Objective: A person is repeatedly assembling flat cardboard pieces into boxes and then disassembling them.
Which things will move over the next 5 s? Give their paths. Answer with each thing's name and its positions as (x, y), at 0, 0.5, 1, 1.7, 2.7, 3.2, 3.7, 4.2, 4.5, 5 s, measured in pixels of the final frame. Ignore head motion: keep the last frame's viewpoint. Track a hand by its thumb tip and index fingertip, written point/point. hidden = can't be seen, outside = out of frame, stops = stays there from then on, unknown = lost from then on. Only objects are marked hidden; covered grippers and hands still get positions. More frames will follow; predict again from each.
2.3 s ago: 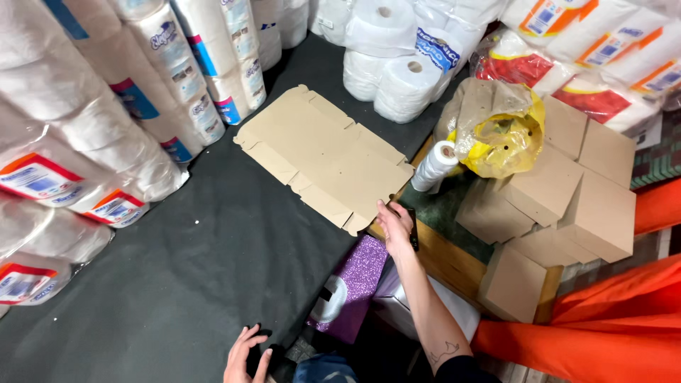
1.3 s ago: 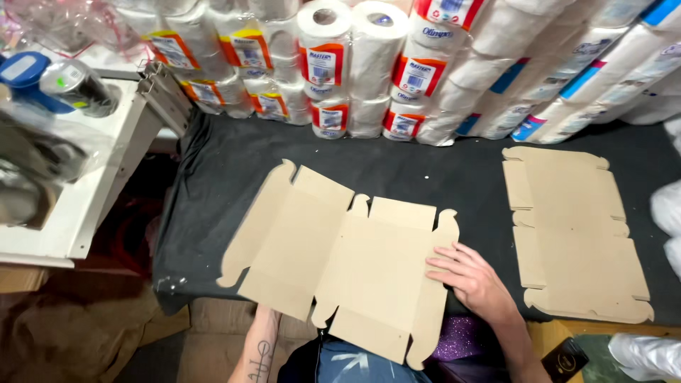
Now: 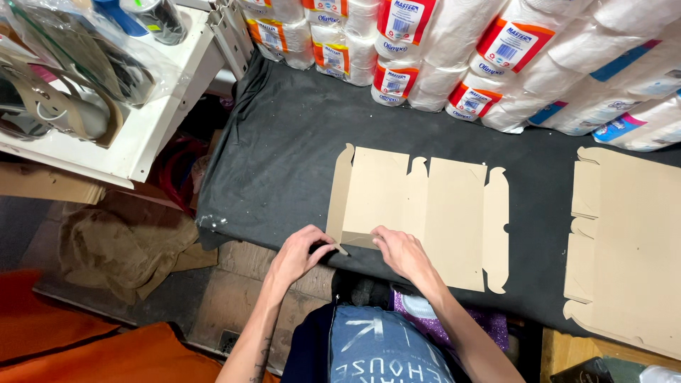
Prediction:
brown cardboard folding box: (417, 218) (421, 216) (421, 215) (420, 211) (418, 206) (405, 203) (342, 183) (357, 193) stops
left hand: (329, 254)/(333, 245) (344, 239)/(339, 242) (348, 243)/(342, 243) (362, 252)/(359, 237) (386, 244)/(381, 246) (356, 249)/(354, 246) (407, 243)/(400, 223) (351, 299)/(366, 260) (371, 270)/(380, 258) (389, 238)/(382, 241)
right hand: (377, 240)/(373, 239) (378, 243)/(373, 244) (380, 249)/(374, 246) (411, 281)/(411, 251) (388, 250)/(388, 233) (380, 264)/(380, 261) (392, 259)/(416, 229) (442, 226)/(433, 203) (420, 273)/(413, 273) (427, 269)/(430, 270)

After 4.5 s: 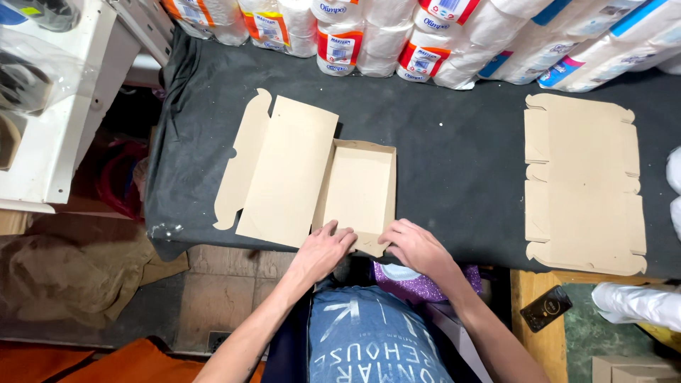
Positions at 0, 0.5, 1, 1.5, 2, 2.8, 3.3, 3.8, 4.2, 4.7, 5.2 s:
brown cardboard folding box: (317, 179) (321, 178) (323, 178) (320, 178) (315, 176) (316, 175) (321, 178) (321, 177) (360, 170) (374, 163) (379, 170)
left hand: (344, 253)/(351, 239) (356, 219)/(350, 222) (371, 223)/(366, 234) (371, 228)/(365, 232) (320, 254)/(326, 226) (321, 227)/(324, 225) (323, 231)/(336, 226) (322, 231)/(334, 222) (300, 252)/(308, 227) (344, 223)/(345, 212) (328, 248)/(330, 210)
right hand: (392, 248)/(385, 249) (398, 243)/(401, 244) (399, 232)/(395, 230) (382, 234)/(382, 222) (357, 233)/(361, 235) (359, 231)/(363, 235) (358, 233)/(362, 238) (361, 233)/(364, 237) (401, 219)/(396, 218) (390, 224)/(381, 222) (374, 223)/(358, 212)

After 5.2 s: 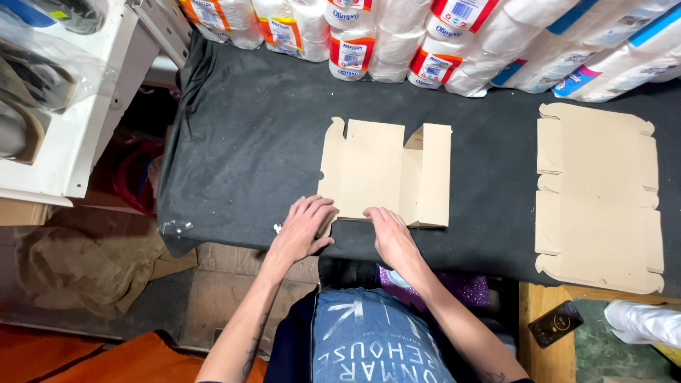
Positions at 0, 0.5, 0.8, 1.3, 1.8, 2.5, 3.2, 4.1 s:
brown cardboard folding box: (387, 173) (389, 171) (392, 170) (393, 172) (397, 172) (359, 176) (375, 177) (379, 164)
left hand: (333, 250)/(337, 211) (329, 214)/(332, 212) (338, 212)/(341, 211) (344, 218)/(346, 220) (346, 227)/(342, 212) (373, 241)/(372, 234) (359, 249)/(370, 226) (384, 223)/(380, 225)
right hand: (380, 227)/(365, 215) (380, 227)/(361, 207) (381, 225)/(361, 206) (378, 224)/(362, 212) (374, 230)/(358, 226) (395, 243)/(382, 228) (400, 256)/(402, 251) (399, 233)/(398, 227)

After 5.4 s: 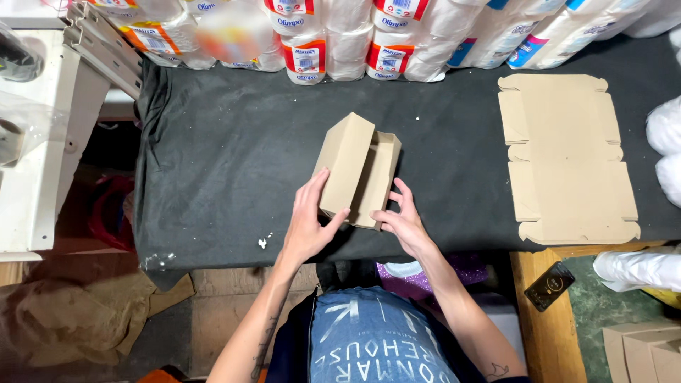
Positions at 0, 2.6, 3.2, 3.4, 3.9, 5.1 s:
brown cardboard folding box: (356, 172) (604, 376) stops
brown cardboard folding box: (566, 159) (566, 159) (568, 158) (568, 159) (575, 159) (587, 159)
left hand: (346, 210)/(325, 172) (382, 267)/(385, 256) (368, 262)/(371, 249) (370, 261)/(371, 249) (548, 243)/(559, 224) (603, 217)/(588, 212)
right hand: (371, 219)/(399, 182) (551, 329)/(530, 328) (579, 235)/(583, 240) (589, 232)/(591, 236) (612, 231)/(606, 222) (583, 226)/(582, 223)

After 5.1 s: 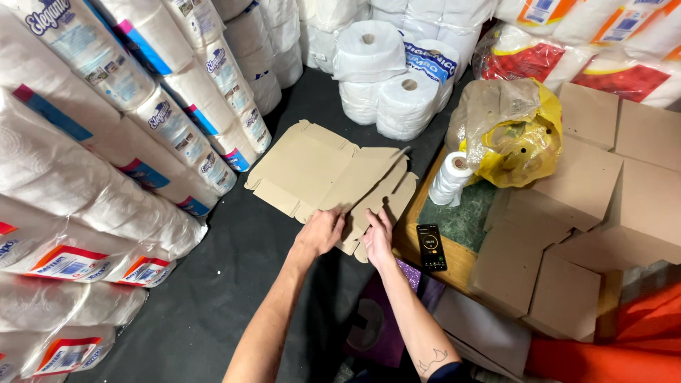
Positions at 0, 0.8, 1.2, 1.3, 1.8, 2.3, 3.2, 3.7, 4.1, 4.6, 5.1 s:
brown cardboard folding box: (325, 179) (214, 256) (237, 338) (236, 342) (236, 335) (235, 330) (234, 358) outside (196, 378) outside outside
left hand: (349, 218)/(347, 219) outside outside outside outside outside outside outside outside outside outside
right hand: (373, 210)/(375, 204) (315, 254)/(312, 237) (279, 298)/(280, 272) (264, 325)/(260, 290) outside outside outside outside outside outside outside

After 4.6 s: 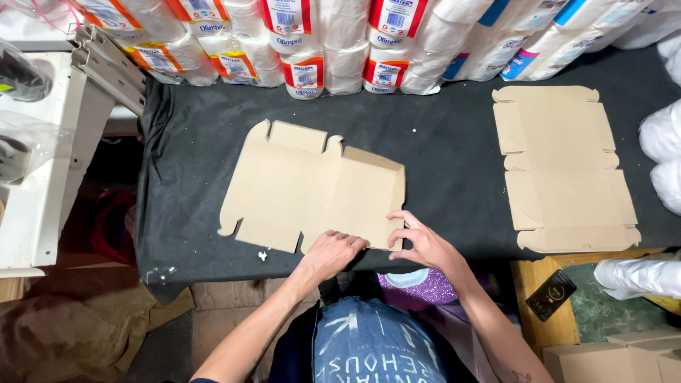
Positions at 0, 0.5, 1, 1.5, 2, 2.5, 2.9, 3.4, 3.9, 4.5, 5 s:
brown cardboard folding box: (314, 191) (308, 200) (306, 201) (300, 199) (297, 198) (316, 196) (309, 191) (308, 191) (306, 190) (308, 186) (312, 181)
left hand: (359, 251)/(359, 247) (359, 235)/(357, 243) (359, 237)/(359, 243) (359, 231)/(359, 234) (347, 251)/(348, 232) (288, 259)/(289, 251) (286, 235)/(288, 237) (288, 236)/(291, 241) (288, 241)/(290, 241) (261, 266)/(261, 258) (281, 248)/(282, 248)
right hand: (391, 257)/(392, 246) (387, 249)/(394, 247) (385, 249)/(388, 248) (375, 236)/(375, 233) (376, 234)/(376, 224) (364, 248)/(351, 233) (330, 241)/(330, 239) (307, 235)/(306, 228) (309, 236)/(302, 233) (314, 251)/(286, 234) (307, 247)/(286, 230)

